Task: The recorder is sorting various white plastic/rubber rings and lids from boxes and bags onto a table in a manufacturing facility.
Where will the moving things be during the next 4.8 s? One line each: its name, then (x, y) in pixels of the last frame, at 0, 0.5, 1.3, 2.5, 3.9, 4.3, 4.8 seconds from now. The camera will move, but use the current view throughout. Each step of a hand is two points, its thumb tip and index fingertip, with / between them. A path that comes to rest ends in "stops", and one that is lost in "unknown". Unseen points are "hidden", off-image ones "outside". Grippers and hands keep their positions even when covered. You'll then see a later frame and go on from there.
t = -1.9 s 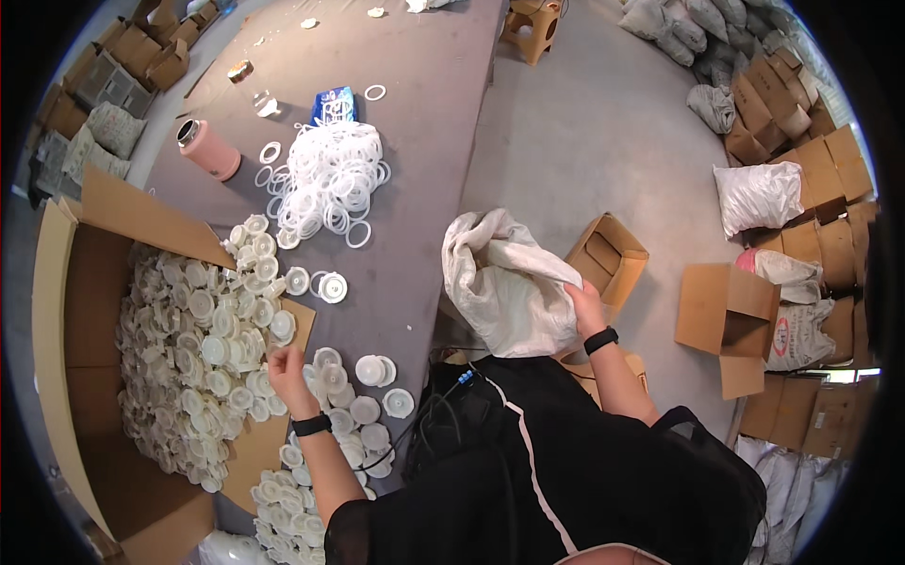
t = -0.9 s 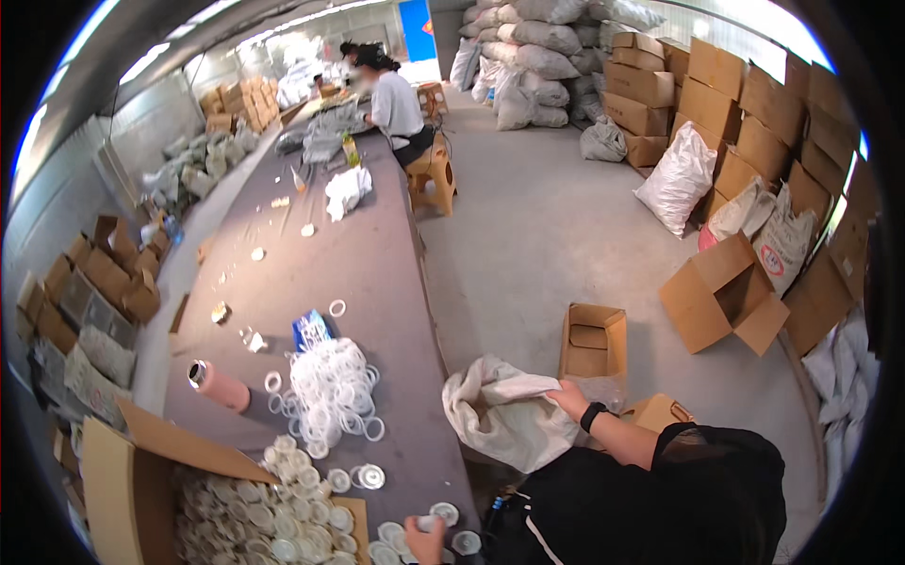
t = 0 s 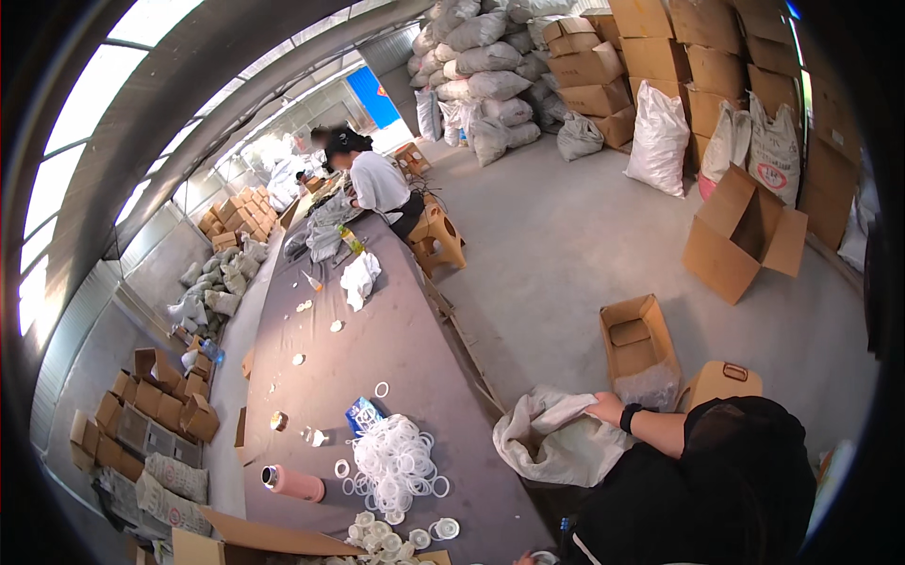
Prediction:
handful of white plastic lids: (542, 559) (537, 529) (526, 473) hidden hidden hidden hidden
handful of white plastic lids: hidden hidden (486, 563) outside (488, 541) (458, 550) hidden
left hand: (525, 547)/(501, 539) (506, 545)/(483, 538) (541, 472)/(528, 466) outside (517, 547)/(497, 529) (474, 546)/(459, 541) unknown
right hand: (584, 408)/(586, 406) (582, 407)/(584, 403) (586, 414)/(579, 406) (589, 376)/(583, 376) (583, 382)/(581, 381) (583, 390)/(577, 388) (584, 395)/(580, 392)

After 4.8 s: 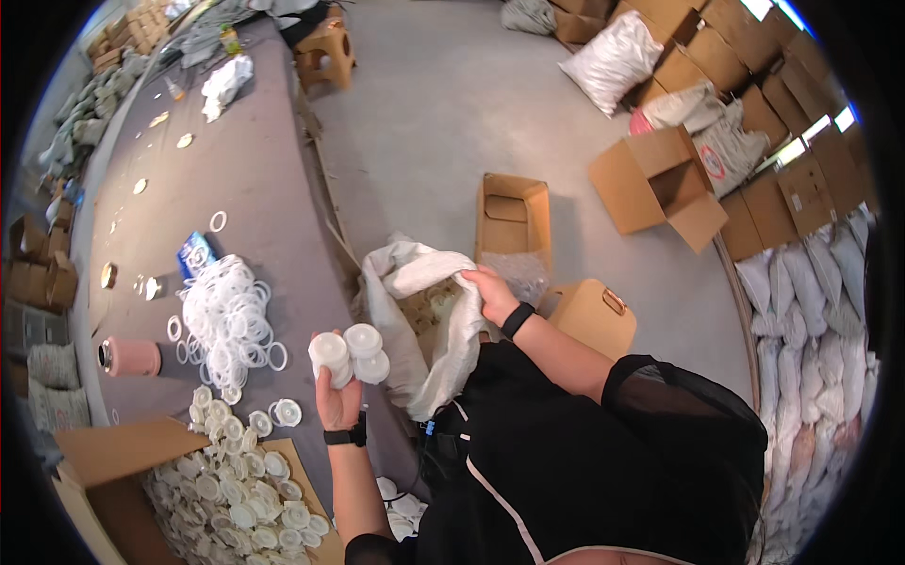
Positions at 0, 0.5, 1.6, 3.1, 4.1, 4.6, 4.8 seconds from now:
right hand: (462, 273)/(457, 267) (476, 267)/(465, 266) (439, 273)/(437, 270) stops

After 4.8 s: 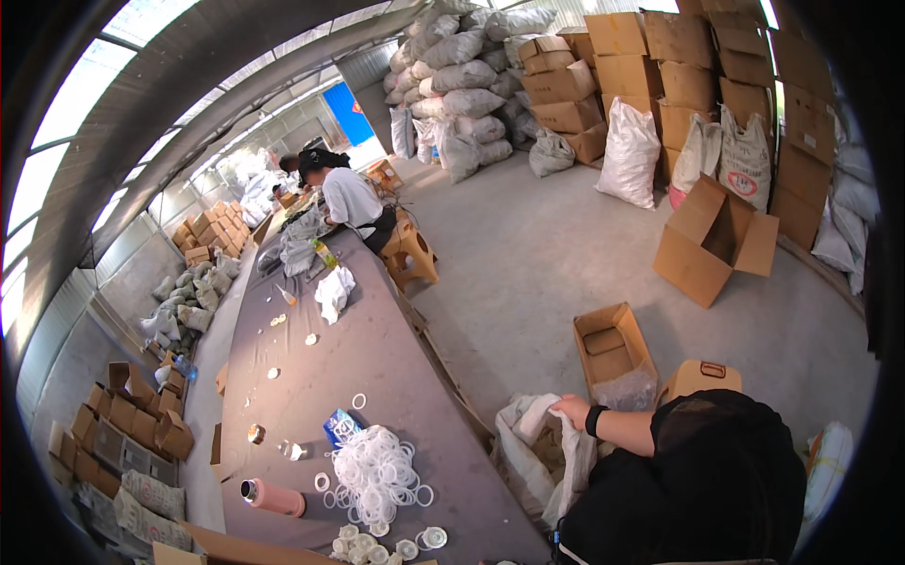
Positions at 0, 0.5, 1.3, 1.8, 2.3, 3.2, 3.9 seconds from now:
handful of white plastic lids: hidden hidden (498, 564) outside (499, 509) hidden hidden
left hand: outside outside/(480, 564) outside/(484, 561) outside (491, 505)/(490, 498) outside outside
right hand: (550, 408)/(548, 406) (552, 408)/(549, 406) (550, 408)/(548, 407) (554, 409)/(551, 408) (559, 410)/(556, 409) (566, 388)/(559, 394) (567, 391)/(561, 395)

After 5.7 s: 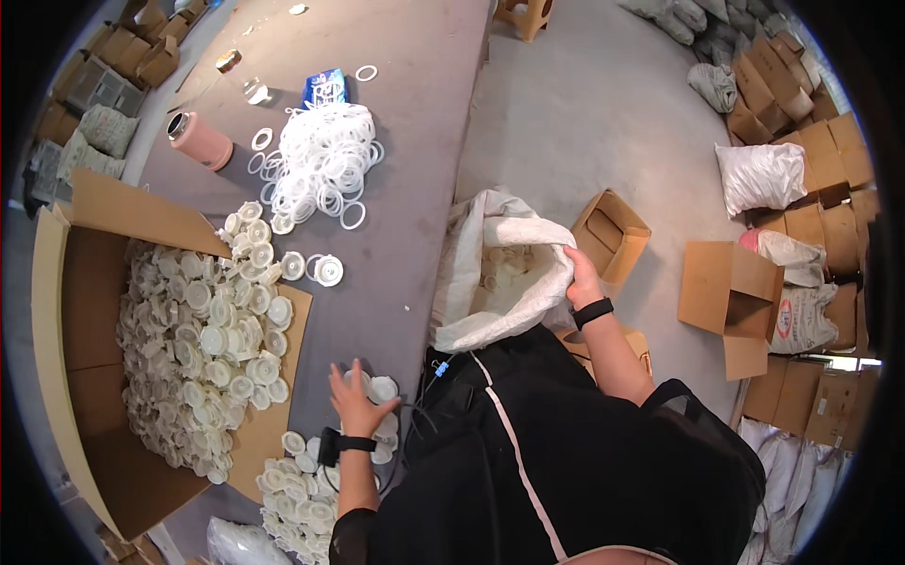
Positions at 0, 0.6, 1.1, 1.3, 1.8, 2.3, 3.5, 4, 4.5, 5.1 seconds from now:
white woven sack: (502, 271) (493, 271) (508, 267) (514, 261) (521, 257) (532, 248) (502, 257) stops
handful of white plastic lids: (373, 387) (357, 378) hidden hidden hidden hidden hidden hidden hidden hidden
white plastic lid: hidden hidden hidden hidden hidden hidden (327, 395) (327, 395) (324, 394) (317, 330)
off-white plastic lid: hidden hidden hidden hidden hidden hidden hidden hidden (327, 412) (324, 391)
left hand: (390, 399)/(353, 358) (374, 381)/(336, 358) (380, 375)/(336, 357) (382, 371)/(333, 362) (374, 330)/(346, 332) (508, 274)/(475, 248) (395, 385)/(345, 394) (346, 400)/(312, 400) (341, 405)/(313, 408) (339, 393)/(311, 389)
right hand: (566, 246)/(558, 242) (548, 249)/(544, 244) (544, 240)/(539, 236) (546, 236)/(540, 231) (544, 233)/(538, 231) (556, 241)/(548, 237) (562, 220)/(552, 218) stops

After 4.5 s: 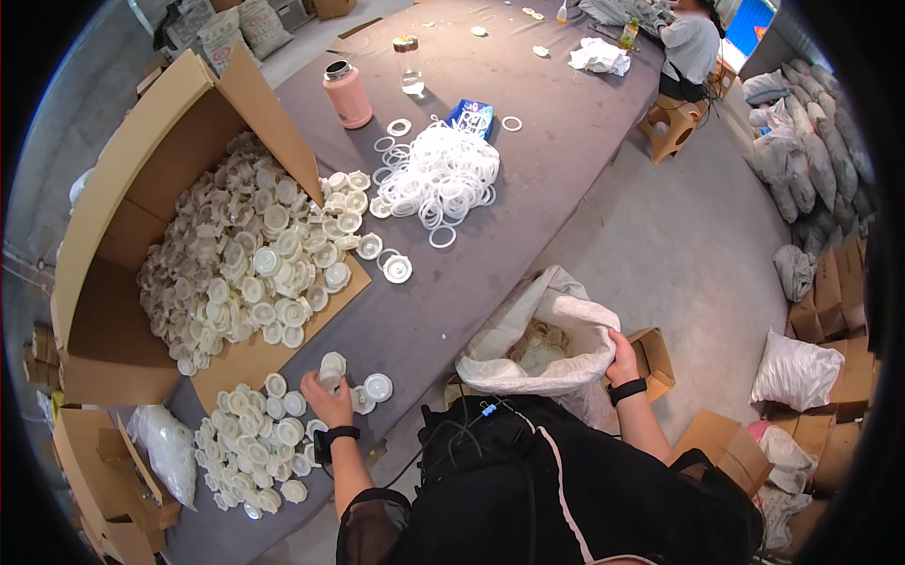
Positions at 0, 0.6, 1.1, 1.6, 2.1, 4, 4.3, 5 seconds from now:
white plastic lid: (334, 364) (359, 310) stops
off-white plastic lid: (330, 379) (336, 362) (326, 341) (335, 341) stops
stack of white plastic lids: (372, 391) (372, 391) (372, 391) (373, 386) (344, 401) (332, 400) (363, 392) (364, 383)
left hand: (340, 382)/(316, 369) (343, 372)/(322, 354) (330, 352)/(307, 344) (387, 397)/(366, 370) (329, 404)/(323, 401) (340, 409)/(323, 386) (382, 398)/(348, 382) (367, 403)/(355, 359)

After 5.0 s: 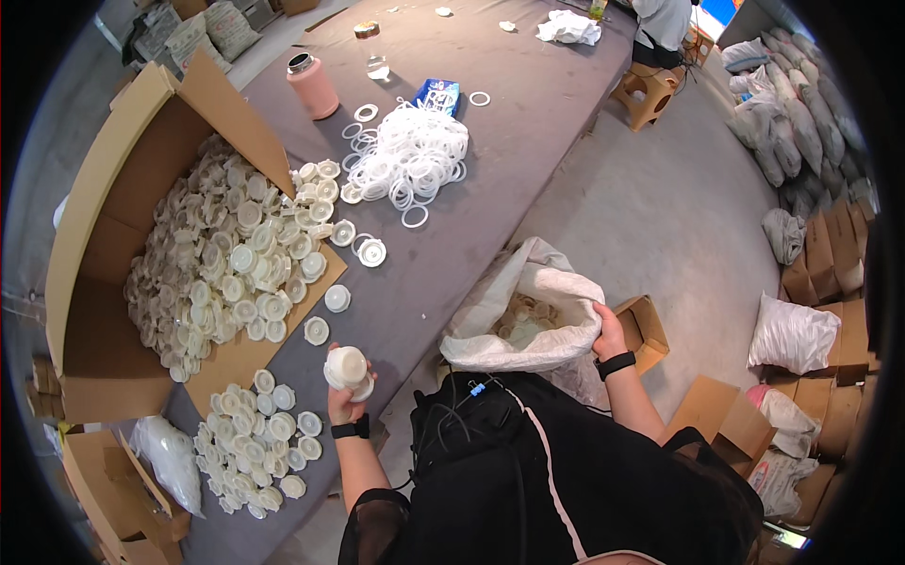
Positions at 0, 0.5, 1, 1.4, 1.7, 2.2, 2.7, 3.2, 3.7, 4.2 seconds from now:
white woven sack: (525, 314) (530, 313) (543, 317) (544, 315) (547, 320) (524, 326) (507, 327) stops
stack of white plastic lids: (346, 370) (427, 334) hidden hidden hidden hidden hidden hidden hidden hidden
stack of off-white plastic lids: hidden hidden hidden hidden hidden hidden hidden (265, 383) (265, 374) (303, 390)
left hand: (350, 390)/(336, 346) (434, 354)/(428, 310) (484, 322)/(485, 302) (410, 336)/(400, 324) (357, 370)/(328, 364) (330, 364)/(304, 353) (333, 417)/(306, 405) (272, 380)/(254, 379) (257, 381)/(256, 357) (315, 398)/(298, 373)

